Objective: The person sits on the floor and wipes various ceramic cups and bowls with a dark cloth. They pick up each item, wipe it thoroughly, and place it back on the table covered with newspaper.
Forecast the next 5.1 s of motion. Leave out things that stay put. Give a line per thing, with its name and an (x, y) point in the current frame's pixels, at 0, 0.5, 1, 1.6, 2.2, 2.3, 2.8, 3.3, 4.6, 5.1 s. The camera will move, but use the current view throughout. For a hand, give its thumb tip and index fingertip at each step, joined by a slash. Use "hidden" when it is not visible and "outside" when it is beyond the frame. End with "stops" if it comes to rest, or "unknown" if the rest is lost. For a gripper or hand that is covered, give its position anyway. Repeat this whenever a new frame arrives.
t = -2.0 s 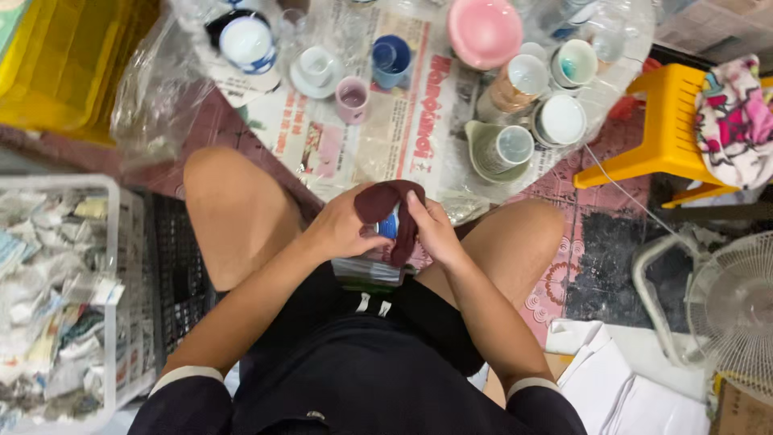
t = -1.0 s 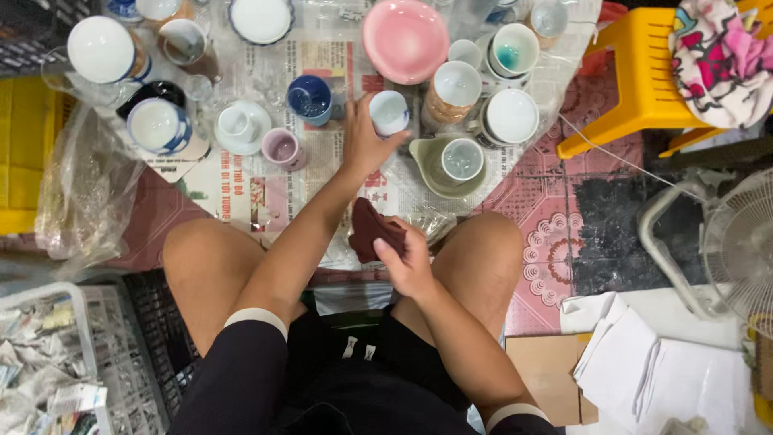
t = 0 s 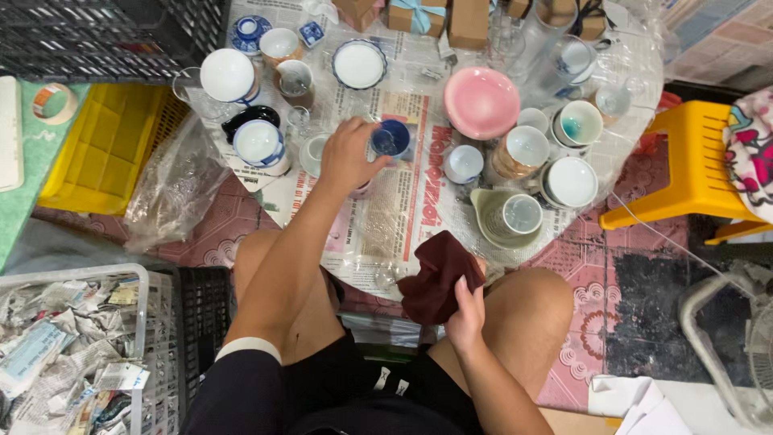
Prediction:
dark maroon cloth: (440, 278) (413, 274) (385, 284) (373, 300) (332, 286) (330, 287) (369, 311) (411, 265) (406, 270) (401, 273)
small clear glass: (383, 141) (301, 132) (329, 257) (334, 264) (343, 261) (344, 261) (352, 259) (368, 256) (379, 255) (368, 271)
left hand: (391, 159)/(381, 127) (321, 133)/(308, 118) (354, 273)/(349, 270) (329, 247)/(338, 244) (334, 255)/(356, 254) (332, 263)/(356, 254) (354, 265)/(358, 242) (365, 285)/(369, 252) (359, 251)/(362, 270) (362, 304)/(373, 271)
right hand: (461, 280)/(459, 254) (452, 279)/(439, 252) (376, 303)/(415, 245) (390, 291)/(395, 287) (359, 326)/(340, 304) (368, 300)/(364, 271) (380, 288)/(382, 278) (419, 261)/(418, 253) (411, 273)/(409, 266) (411, 267)/(410, 264)

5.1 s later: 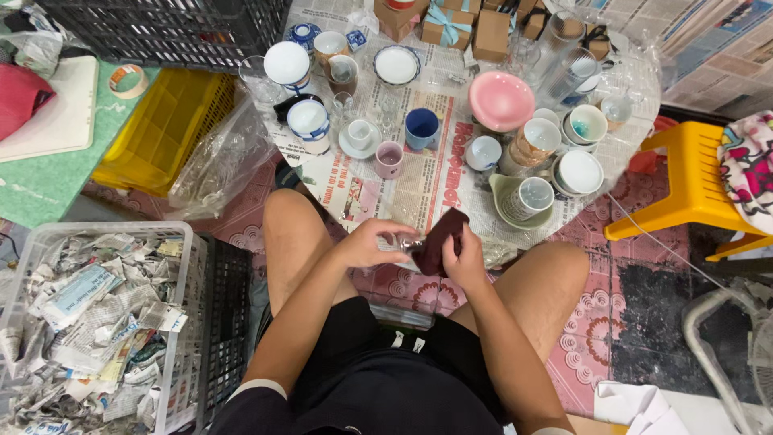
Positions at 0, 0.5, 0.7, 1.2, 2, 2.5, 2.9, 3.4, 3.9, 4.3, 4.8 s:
left hand: (405, 260)/(416, 233) (400, 237)/(399, 256) (401, 247)/(403, 247) (405, 238)/(412, 223) (410, 237)/(395, 239) (403, 232)/(406, 237) (408, 252)/(409, 226) (395, 233)/(399, 249) (404, 241)/(408, 223) (394, 227)/(399, 249) (404, 252)/(408, 224)
right hand: (448, 236)/(447, 233) (436, 243)/(441, 239) (437, 242)/(443, 239) (445, 230)/(442, 223) (418, 254)/(417, 238) (437, 235)/(435, 226) (449, 232)/(446, 222) (437, 240)/(439, 225) (440, 232)/(443, 225) stops

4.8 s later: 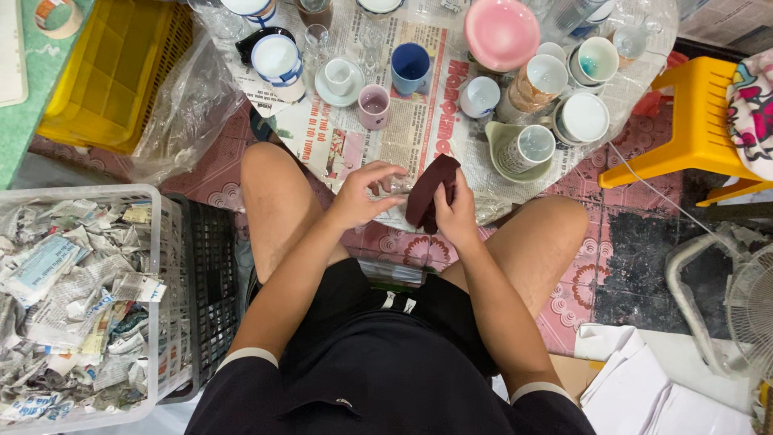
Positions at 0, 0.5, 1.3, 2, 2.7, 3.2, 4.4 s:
left hand: (400, 203)/(404, 173) (394, 180)/(401, 185) (385, 169)/(392, 188) (394, 177)/(404, 174) (396, 190)/(400, 172) (393, 172)/(408, 178) (397, 198)/(404, 171)

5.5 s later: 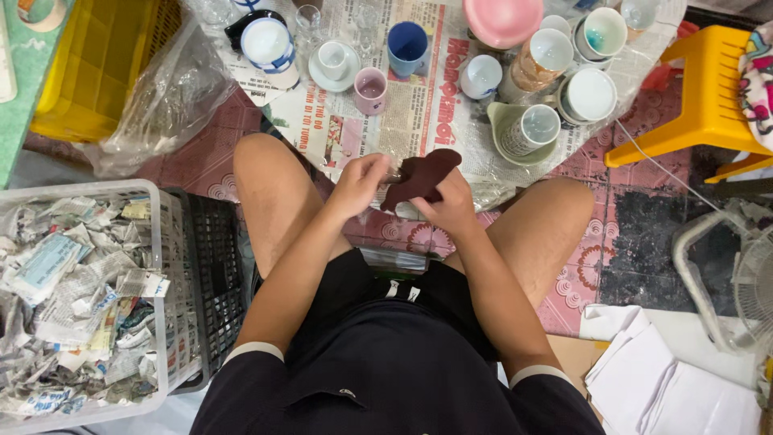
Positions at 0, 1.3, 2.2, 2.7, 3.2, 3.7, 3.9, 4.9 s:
left hand: (388, 160)/(393, 169) (399, 188)/(397, 193) (403, 195)/(399, 192) (407, 199)/(405, 170) (404, 195)/(400, 171) (396, 175)/(393, 189) (397, 182)/(394, 190) (397, 192)/(392, 197)
right hand: (412, 193)/(418, 171) (445, 180)/(434, 175) (443, 181)/(433, 178) (441, 174)/(434, 170) (439, 173)/(433, 170) (444, 175)/(439, 172) (444, 176)/(439, 172) (435, 179)/(425, 173)

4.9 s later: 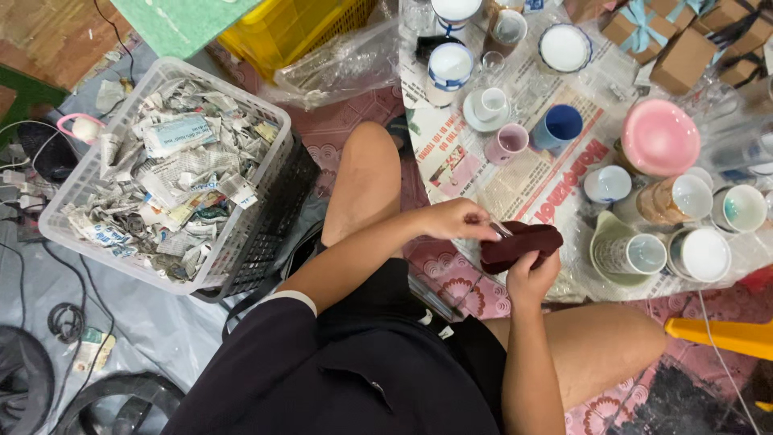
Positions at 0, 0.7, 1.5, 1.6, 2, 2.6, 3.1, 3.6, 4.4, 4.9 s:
dark maroon cloth: (519, 245) (522, 246) (491, 243) (497, 237) (498, 233) (515, 246) (512, 244) (511, 245) (520, 245) (530, 276)
small clear glass: (496, 230) (498, 231) (480, 221) (481, 222) (486, 218) (493, 228) (487, 226) (491, 231) (520, 240) (605, 152)
left hand: (492, 236)/(481, 237) (498, 227)/(475, 237) (487, 235)/(479, 218) (493, 233)/(478, 221) (501, 229)/(493, 229) (491, 216)/(470, 230) (495, 203)/(461, 229) (492, 215)/(468, 233) (519, 252)/(543, 231) (615, 173)/(642, 142)
right hand: (534, 242)/(527, 232) (536, 246)/(528, 238) (488, 249)/(499, 239) (489, 246)/(505, 238) (492, 242)/(508, 233) (526, 241)/(532, 233) (516, 248)/(526, 232) (522, 243)/(531, 236) (543, 241)/(529, 238) (544, 274)/(539, 272)

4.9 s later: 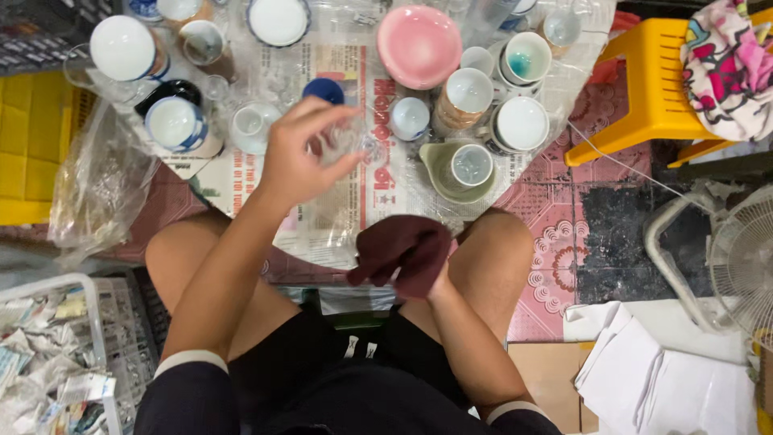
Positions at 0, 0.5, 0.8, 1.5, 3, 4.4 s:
dark maroon cloth: (401, 254) (416, 234) (410, 232) (417, 226) (323, 252) (340, 258)
small clear glass: (338, 139) (402, 105) (401, 112) (411, 107) stops
dark blue cup: (322, 94) (322, 94) (322, 94) (342, 101) (314, 264) hidden
left hand: (357, 156)/(352, 114) (410, 112)/(412, 74) (415, 122)/(418, 83) (341, 125)/(343, 73) (320, 247)/(323, 235) (345, 274)/(328, 260)
right hand: (410, 244)/(407, 243) (383, 213)/(394, 222) (380, 206)/(385, 218) (419, 208)/(382, 214) (318, 304)/(316, 248) (348, 277)/(345, 228)

